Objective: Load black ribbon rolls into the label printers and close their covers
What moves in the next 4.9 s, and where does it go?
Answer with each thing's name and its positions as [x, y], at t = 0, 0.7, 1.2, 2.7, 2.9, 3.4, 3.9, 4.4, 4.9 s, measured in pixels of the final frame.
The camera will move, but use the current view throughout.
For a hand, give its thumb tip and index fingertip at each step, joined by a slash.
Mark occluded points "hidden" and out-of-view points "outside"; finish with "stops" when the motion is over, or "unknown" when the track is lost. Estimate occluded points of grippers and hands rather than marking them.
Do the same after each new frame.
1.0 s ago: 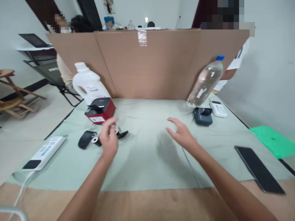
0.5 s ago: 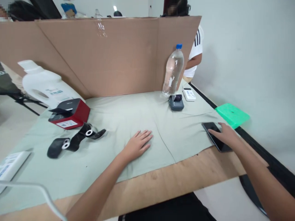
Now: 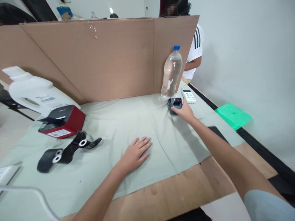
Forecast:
small dark gray label printer: [175, 106] [128, 133] [130, 135] [129, 136] [130, 137] stops
left hand: [148, 153]/[152, 142] [124, 134]/[127, 132] [124, 135]/[127, 136] [124, 134]/[124, 137] [125, 132]/[126, 131] [125, 130]/[128, 125] [126, 131]/[128, 127] [125, 124]/[126, 130] [133, 132]/[134, 131]
right hand: [175, 107]/[184, 99] [127, 143]/[138, 119] [132, 146]/[139, 122] [132, 146]/[139, 120] [131, 146]/[139, 121] [131, 146]/[140, 120] [131, 146]/[140, 120] [132, 146]/[139, 121] [132, 147]/[137, 123]

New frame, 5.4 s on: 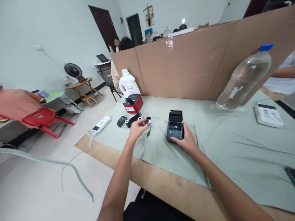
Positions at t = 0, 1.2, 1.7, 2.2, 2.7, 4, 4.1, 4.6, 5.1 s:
thin ribbon roll with dark hollow core: [148, 121] [129, 133] stops
black ribbon roll with white core: hidden [141, 120] [163, 130] [168, 133] [171, 132] [174, 133] [174, 134] [174, 135] hidden
left hand: [149, 124]/[147, 122] [139, 123]/[143, 119] [162, 124]/[162, 127] [161, 127]/[160, 128] [169, 130]/[168, 128] [171, 135]/[168, 126] [171, 136]/[169, 127] [173, 140]/[171, 130] [170, 136]/[166, 136]
right hand: [171, 137]/[181, 122] [171, 137]/[179, 122] [175, 132]/[176, 121] [178, 136]/[175, 132] [176, 136]/[173, 129] [177, 123]/[178, 118] [176, 118]/[178, 112] [179, 124]/[176, 121] [173, 126]/[177, 121]

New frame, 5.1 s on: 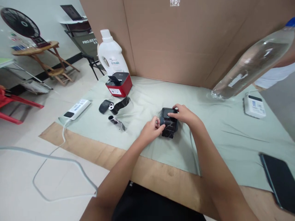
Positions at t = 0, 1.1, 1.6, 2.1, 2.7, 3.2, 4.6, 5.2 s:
small dark gray label printer: [169, 121] [229, 116] stops
red and black label printer: [119, 85] [119, 85] [119, 85] [119, 84] [160, 99] [164, 105] stops
left hand: [165, 126]/[159, 126] [164, 131]/[164, 120] [121, 96]/[124, 93] [109, 84]/[111, 83] [148, 102]/[150, 97] [154, 109]/[154, 104] [151, 109]/[156, 107] [151, 109]/[156, 107]
right hand: [168, 114]/[172, 109] [222, 111]/[233, 105] [162, 104]/[166, 91] [118, 91]/[127, 80] [159, 110]/[173, 94] [162, 117]/[177, 104] [178, 103]/[174, 97] [165, 106]/[164, 105]

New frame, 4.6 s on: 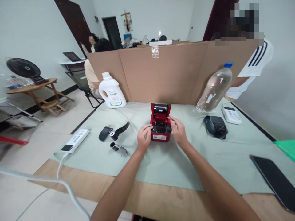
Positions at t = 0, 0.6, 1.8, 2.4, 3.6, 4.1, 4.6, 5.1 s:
black ribbon roll with white core: [114, 134] [114, 134] [113, 135] [165, 113] [160, 130] [159, 131] hidden hidden
slim black ribbon roll with white core: [160, 125] [161, 122] [134, 116] stops
left hand: [149, 130]/[153, 127] [149, 130]/[154, 127] [152, 130]/[155, 128] [149, 130]/[153, 127] [152, 135]/[159, 131] [152, 136]/[159, 133] [153, 135]/[157, 128] [153, 131]/[153, 121]
right hand: [171, 122]/[167, 117] [160, 125]/[159, 124] [114, 136]/[106, 136] [164, 107]/[164, 109] [165, 112]/[164, 114] [169, 109]/[167, 108] [166, 122]/[163, 112] [165, 124]/[165, 111]

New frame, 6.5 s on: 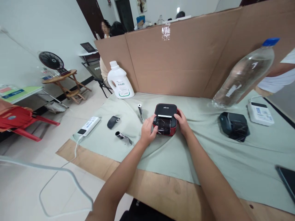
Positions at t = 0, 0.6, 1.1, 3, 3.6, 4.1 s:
red and black label printer: [165, 119] [166, 119] [165, 120] [129, 100] [122, 103] [122, 103]
left hand: [156, 127]/[155, 115] [156, 127]/[155, 115] [145, 114]/[146, 110] [119, 99]/[122, 95] [110, 102]/[110, 98] [183, 166]/[193, 157]
right hand: [174, 115]/[173, 108] [179, 116]/[177, 110] [178, 118]/[177, 113] unknown

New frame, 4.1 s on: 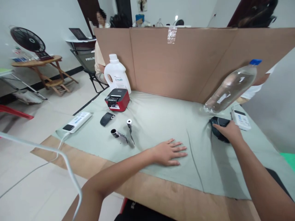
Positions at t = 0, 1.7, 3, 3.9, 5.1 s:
small dark gray label printer: [220, 128] [167, 125] [167, 125] [167, 122] [166, 121]
left hand: [181, 164]/[189, 155] [177, 171]/[184, 165] [178, 170]/[184, 166] [159, 117]/[161, 115] [164, 119]/[168, 119]
right hand: [214, 124]/[228, 122] [159, 118]/[165, 111] [158, 113]/[167, 104] [175, 124]/[172, 116] [176, 123]/[173, 117]

